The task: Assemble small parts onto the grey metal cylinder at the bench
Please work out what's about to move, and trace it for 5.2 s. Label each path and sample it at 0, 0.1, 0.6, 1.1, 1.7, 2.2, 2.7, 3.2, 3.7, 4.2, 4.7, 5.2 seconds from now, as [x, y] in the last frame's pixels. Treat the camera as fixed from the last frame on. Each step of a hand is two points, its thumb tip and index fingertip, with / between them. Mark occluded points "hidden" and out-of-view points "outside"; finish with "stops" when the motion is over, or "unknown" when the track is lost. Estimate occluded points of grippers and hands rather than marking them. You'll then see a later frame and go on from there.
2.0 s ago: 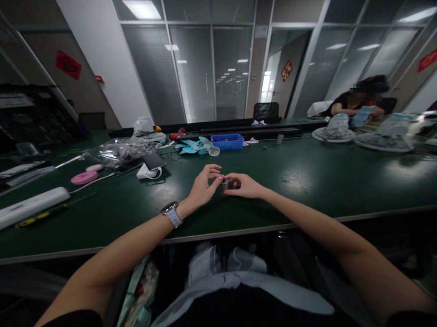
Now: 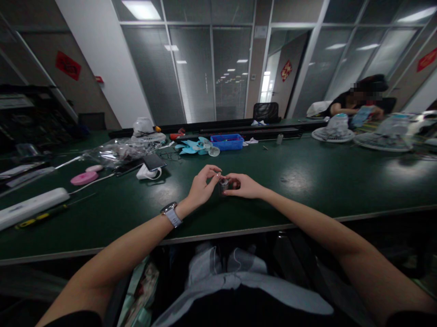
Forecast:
left hand: [220, 175]/[221, 171] [220, 175]/[221, 171] [223, 178]/[223, 171] [223, 179]/[225, 175] [224, 180]/[223, 174] [215, 180]/[213, 175] [217, 188]/[215, 180] [222, 179]/[220, 174] [223, 179]/[222, 175] [221, 176]/[219, 172] [222, 177]/[219, 173] [223, 179]/[220, 172]

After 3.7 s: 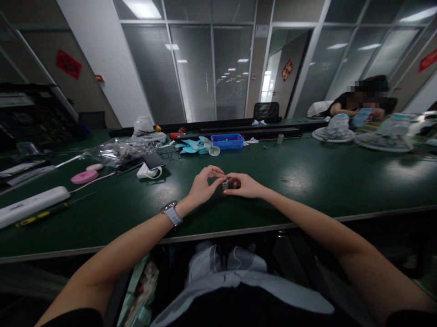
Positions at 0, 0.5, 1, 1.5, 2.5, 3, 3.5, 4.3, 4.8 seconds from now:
left hand: [223, 179]/[222, 174] [221, 175]/[219, 171] [222, 176]/[219, 172] [224, 178]/[220, 171] [215, 183]/[213, 177] [219, 174]/[215, 170] [222, 176]/[222, 173] [222, 175]/[222, 170] [227, 192]/[224, 171]
right hand: [225, 194]/[222, 182] [225, 194]/[222, 182] [225, 194]/[222, 182] [225, 194]/[223, 183] [225, 194]/[222, 182] [225, 194]/[222, 182] [225, 194]/[223, 182] [224, 193]/[223, 182] [225, 181]/[224, 179]

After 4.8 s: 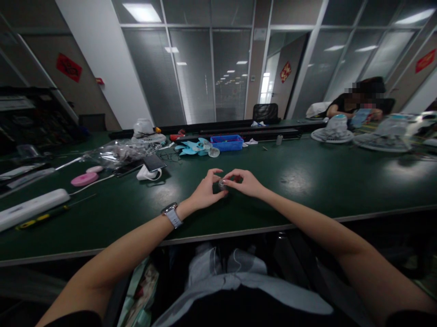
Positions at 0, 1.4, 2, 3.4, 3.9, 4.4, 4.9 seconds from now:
right hand: [225, 183]/[223, 181] [227, 177]/[227, 172] [224, 179]/[221, 177] [229, 187]/[226, 181] [229, 187]/[226, 180] [224, 179]/[223, 174] [224, 179]/[222, 176]

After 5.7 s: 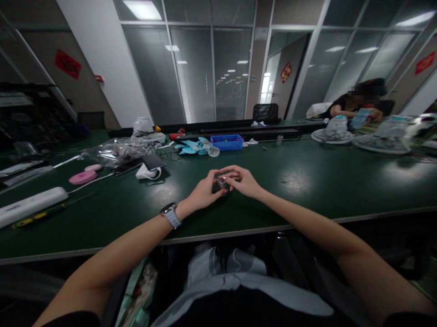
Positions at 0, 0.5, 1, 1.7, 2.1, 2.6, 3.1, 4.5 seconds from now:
left hand: [226, 191]/[224, 173] [227, 191]/[224, 174] [227, 191]/[225, 180] stops
right hand: [223, 180]/[221, 172] [223, 181]/[224, 171] [229, 178]/[228, 172] [229, 189]/[226, 181] [226, 180]/[225, 174] [224, 180]/[224, 176] [232, 172]/[227, 174] [226, 178]/[224, 173]

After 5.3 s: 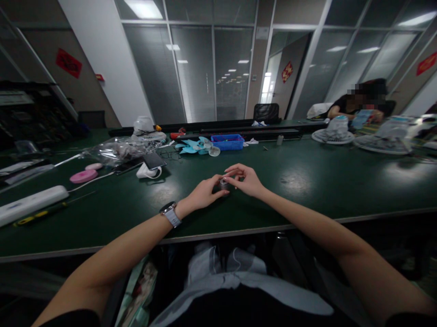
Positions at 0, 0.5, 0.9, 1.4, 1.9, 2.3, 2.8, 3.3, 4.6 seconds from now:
right hand: [226, 180]/[226, 172] [231, 186]/[229, 180] [230, 189]/[229, 181] [226, 180]/[226, 174] [226, 176]/[227, 174] [225, 181]/[224, 174] [227, 176]/[229, 171] [229, 190]/[227, 181] [228, 175]/[228, 169]

